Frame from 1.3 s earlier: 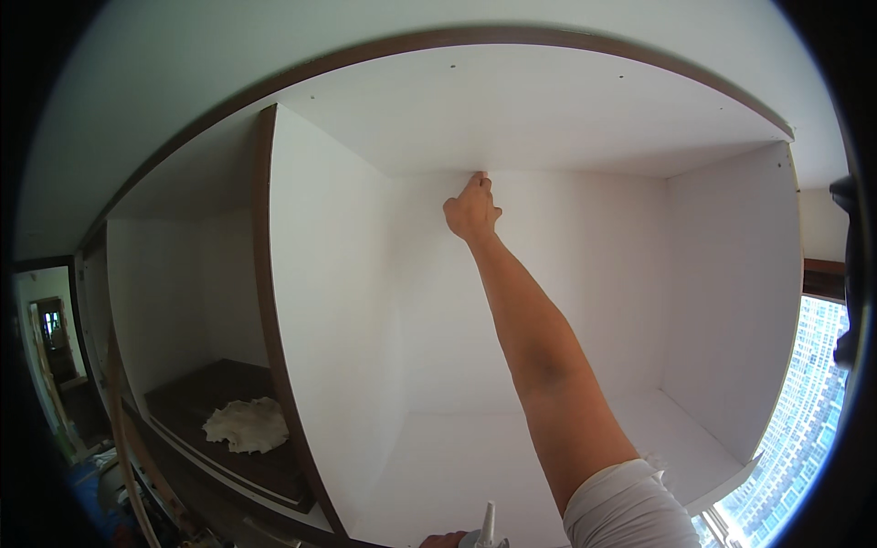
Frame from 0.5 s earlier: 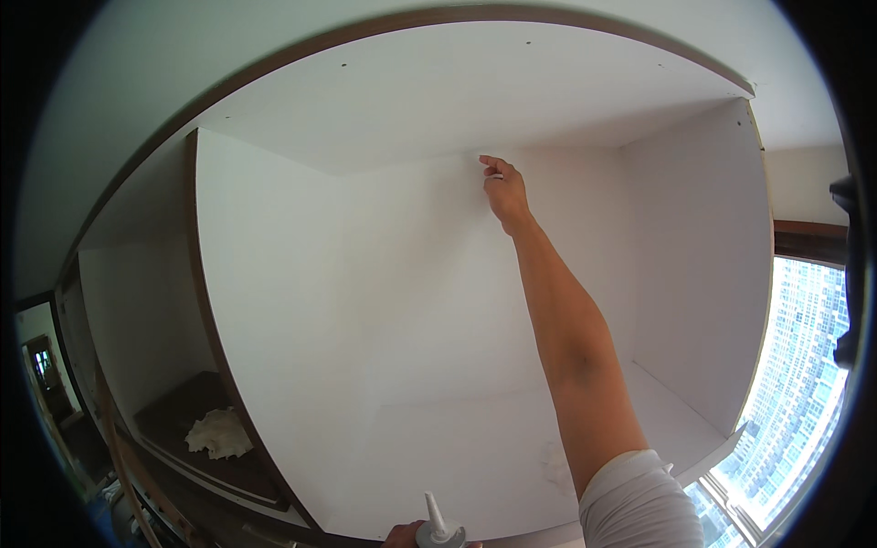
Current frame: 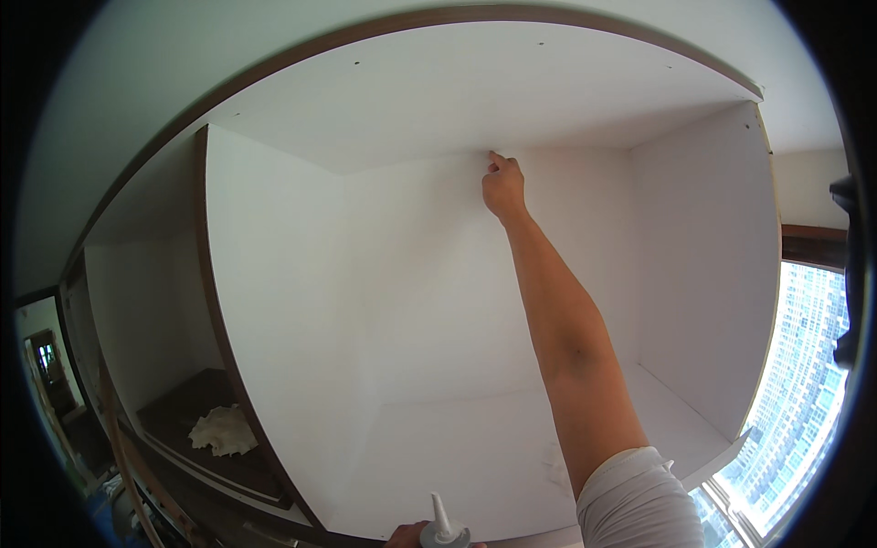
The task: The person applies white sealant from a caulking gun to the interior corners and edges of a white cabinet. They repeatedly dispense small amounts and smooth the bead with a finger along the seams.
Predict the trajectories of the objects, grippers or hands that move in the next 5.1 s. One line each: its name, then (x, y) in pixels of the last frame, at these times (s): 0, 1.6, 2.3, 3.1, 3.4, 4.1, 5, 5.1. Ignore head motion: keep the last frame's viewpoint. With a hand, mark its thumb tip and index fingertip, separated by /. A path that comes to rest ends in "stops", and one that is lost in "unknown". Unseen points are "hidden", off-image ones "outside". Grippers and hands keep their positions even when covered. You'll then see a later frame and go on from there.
caulking gun with sealant tube: (444, 534) (450, 523) (451, 539) outside outside outside stops
left hand: (479, 544)/(451, 534) (486, 546)/(449, 531) (480, 539)/(456, 532) (471, 532)/(450, 529) (465, 528)/(446, 523) (430, 516)/(405, 498) stops
right hand: (492, 179)/(489, 155) (369, 203)/(407, 166) (509, 350)/(502, 335) (609, 464)/(607, 438) (610, 460)/(604, 443) (601, 486)/(611, 476) (603, 470)/(601, 469) (602, 470)/(602, 468)

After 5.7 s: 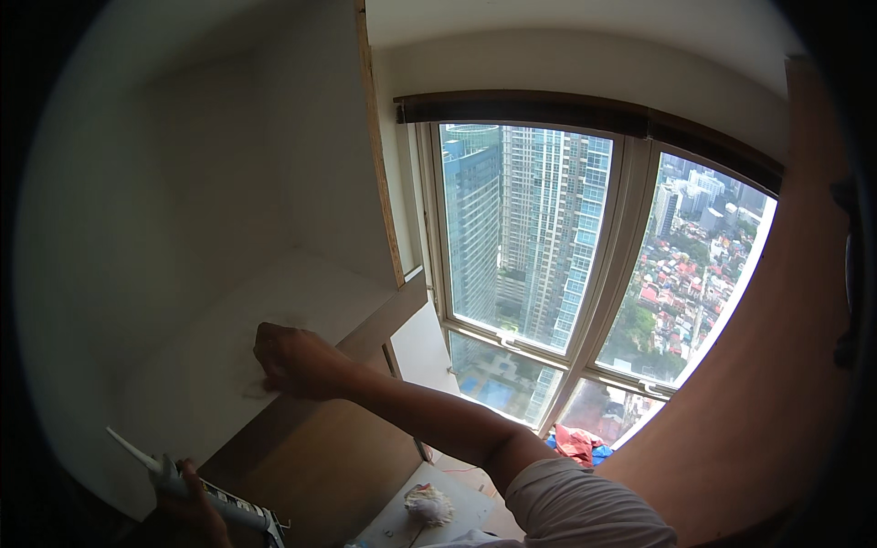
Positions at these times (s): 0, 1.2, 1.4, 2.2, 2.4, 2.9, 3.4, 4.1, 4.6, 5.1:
caulking gun with sealant tube: (217, 503) (301, 461) (293, 458) (289, 460) (313, 452) (332, 447) (336, 449) (349, 453) (343, 456) (341, 458)
left hand: (179, 463)/(161, 454) (166, 422)/(192, 390) (166, 418)/(198, 398) (167, 423)/(194, 401) (183, 420)/(218, 406) (206, 415)/(242, 396) (225, 424)/(242, 393) (306, 435)/(293, 411) (307, 439)/(291, 418) (303, 443)/(287, 424)
right hand: (271, 388)/(278, 374) (372, 520)/(323, 517) (388, 514)/(352, 529) (376, 514)/(371, 529) (387, 520)/(388, 530) (392, 510)/(399, 524) (390, 505)/(405, 525) (423, 498)/(437, 512) stops

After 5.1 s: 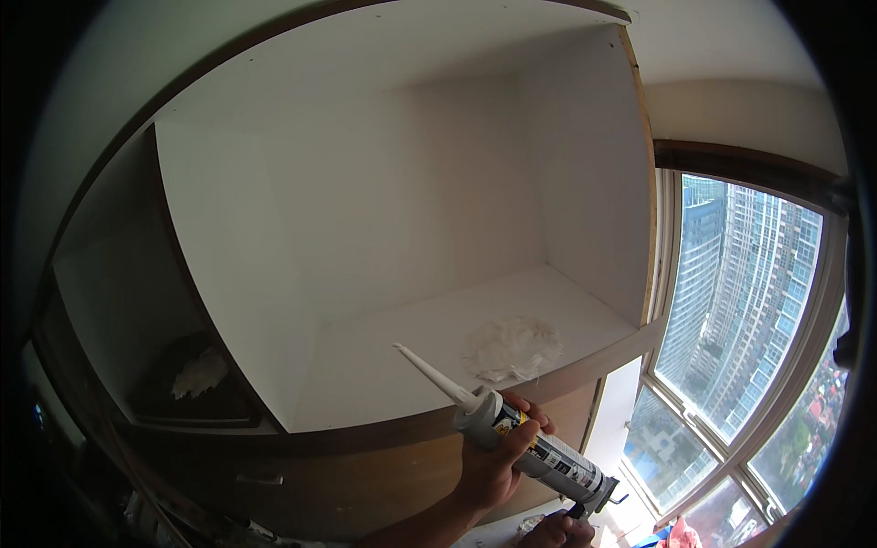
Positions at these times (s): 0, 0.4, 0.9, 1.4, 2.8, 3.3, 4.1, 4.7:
caulking gun with sealant tube: (539, 453) (513, 446) (470, 459) (455, 466) (388, 422) stops
left hand: (530, 427)/(521, 408) (509, 416)/(497, 402) (485, 432)/(463, 419) (489, 455)/(460, 430) (412, 423)/(397, 414) stops
right hand: (570, 517)/(568, 536) (542, 505)/(528, 507) (504, 447)/(508, 420) (415, 423)/(407, 400) (412, 114)/(412, 99) (408, 104)/(419, 87) (400, 110)/(420, 86) (368, 120)/(392, 93)

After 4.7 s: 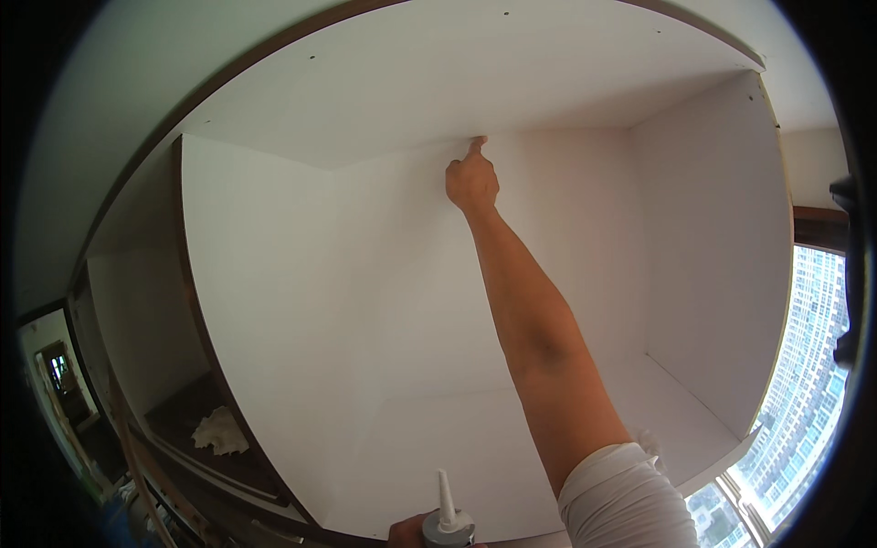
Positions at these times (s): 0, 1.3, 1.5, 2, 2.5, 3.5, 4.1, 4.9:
caulking gun with sealant tube: (449, 529) (450, 528) (447, 528) (452, 527) (457, 527) outside outside outside
left hand: (473, 539)/(456, 528) (481, 538)/(465, 532) (481, 540)/(465, 532) (483, 539)/(467, 531) (480, 535)/(462, 520) (479, 529)/(460, 525) (464, 514)/(450, 500) (514, 510)/(530, 500)
right hand: (461, 169)/(489, 139) (484, 161)/(505, 133) (472, 163)/(482, 136) (495, 157)/(519, 133) (405, 188)/(407, 161) (607, 478)/(611, 470) (614, 486)/(627, 476) outside

